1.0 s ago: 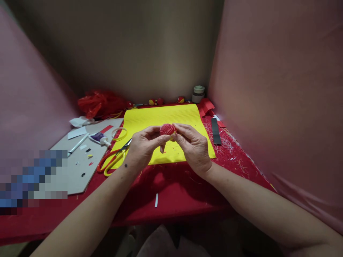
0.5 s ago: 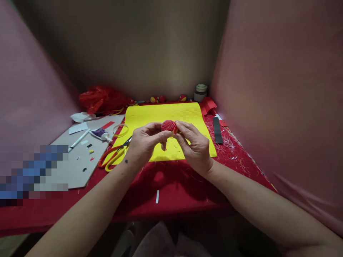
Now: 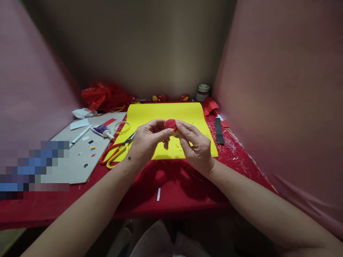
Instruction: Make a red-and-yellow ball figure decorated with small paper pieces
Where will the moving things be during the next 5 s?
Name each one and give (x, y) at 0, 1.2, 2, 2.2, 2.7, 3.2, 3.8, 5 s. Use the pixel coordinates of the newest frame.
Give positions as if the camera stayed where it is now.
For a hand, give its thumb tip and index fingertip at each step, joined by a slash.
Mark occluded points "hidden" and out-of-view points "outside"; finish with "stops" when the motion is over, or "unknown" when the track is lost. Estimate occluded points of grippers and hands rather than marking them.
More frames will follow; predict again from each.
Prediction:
left hand: (176, 130)/(174, 126) (178, 134)/(172, 132) (175, 133)/(171, 132) (171, 127)/(171, 132) (175, 132)/(174, 132) (177, 133)/(175, 132) (171, 135)/(170, 130) (169, 133)/(167, 123)
right hand: (181, 136)/(174, 122) (177, 135)/(176, 130) (175, 135)/(179, 129) (176, 134)/(180, 129) (176, 134)/(178, 129) (177, 133)/(179, 130) (175, 135)/(175, 124) (175, 138)/(177, 125)

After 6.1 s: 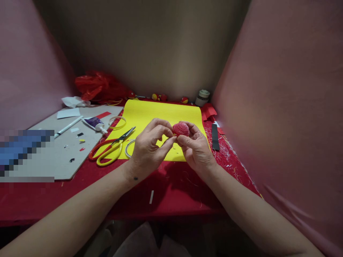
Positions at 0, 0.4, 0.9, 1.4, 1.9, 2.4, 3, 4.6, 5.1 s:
scissors with red and yellow handles: (113, 146) (113, 146) (113, 146) (113, 146) (115, 143) (132, 149) (157, 156) (108, 139) (115, 138)
left hand: (174, 136)/(173, 141) (173, 135)/(172, 141) (172, 135)/(171, 140) (171, 132)/(171, 134) (116, 146)/(112, 148) unknown
right hand: (178, 137)/(185, 124) (177, 137)/(185, 126) (175, 138)/(185, 126) (179, 135)/(184, 125) (183, 132)/(183, 126) (186, 125)/(180, 122) (185, 129)/(179, 122) (185, 133)/(176, 127) (180, 133)/(175, 127)

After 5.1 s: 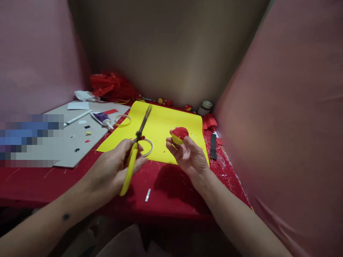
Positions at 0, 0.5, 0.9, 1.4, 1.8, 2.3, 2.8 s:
scissors with red and yellow handles: (124, 134) (136, 134) (152, 133) (155, 133) (162, 134) (165, 150) (163, 159)
right hand: (183, 137)/(179, 131) (177, 145)/(179, 132) (178, 145)/(178, 133) (179, 146)/(177, 133) (182, 146)/(175, 135) (184, 139)/(180, 133) (188, 135)/(183, 131)

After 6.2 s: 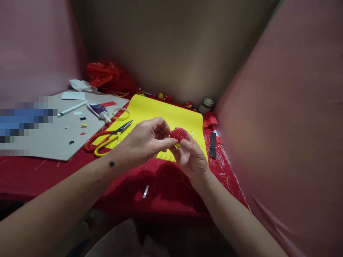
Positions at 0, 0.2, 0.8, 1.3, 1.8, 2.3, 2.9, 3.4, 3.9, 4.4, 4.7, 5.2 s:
red-and-yellow ball: (179, 136) (178, 137) (179, 135) (176, 136) (175, 137) (174, 137) (172, 139) (170, 142) stops
left hand: (179, 141)/(169, 139) (178, 141)/(169, 139) (174, 136)/(171, 138) (174, 138)/(166, 140) (174, 142)/(163, 135) (172, 139)/(167, 134) (169, 143)/(166, 138) (171, 145)/(166, 141) (170, 148)/(166, 142) (169, 147)/(165, 143) stops
right hand: (179, 141)/(181, 130) (178, 141)/(180, 131) (180, 137)/(180, 128) (176, 140)/(178, 131) (173, 140)/(176, 131) (173, 137)/(173, 133) (170, 143)/(170, 136) (168, 145)/(168, 138) (167, 147)/(167, 141) (168, 145)/(169, 137) (168, 144)/(170, 136) (167, 144)/(171, 135)

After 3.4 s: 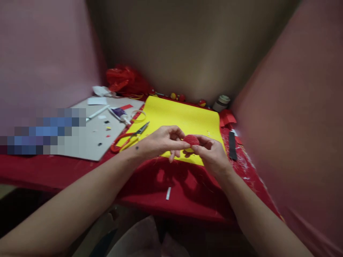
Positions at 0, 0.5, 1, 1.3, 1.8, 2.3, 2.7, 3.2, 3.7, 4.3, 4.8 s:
right hand: (189, 146)/(188, 139) (188, 148)/(187, 141) (188, 146)/(188, 138) (190, 145)/(189, 136) (189, 145)/(190, 136) stops

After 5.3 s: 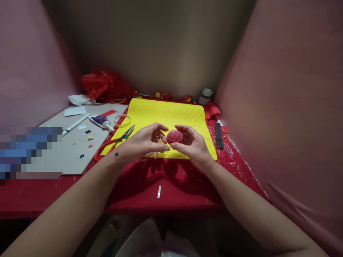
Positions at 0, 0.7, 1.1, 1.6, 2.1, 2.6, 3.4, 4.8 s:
thin white tape roll: (147, 152) (147, 152) (147, 152) (147, 152) (147, 152) (147, 152) (147, 152) (159, 168)
left hand: (172, 147)/(169, 133) (170, 137)/(166, 136) (169, 138)/(166, 139) (168, 137)/(165, 138) (160, 130)/(157, 127) (165, 140)/(166, 139) (133, 130)/(136, 131) (160, 149)/(162, 152)
right hand: (169, 145)/(175, 129) (183, 132)/(178, 131) (183, 134)/(179, 130) (174, 142)/(178, 128) (174, 139)/(179, 127) (173, 140)/(178, 130) (176, 141)/(179, 129) (168, 149)/(168, 147)

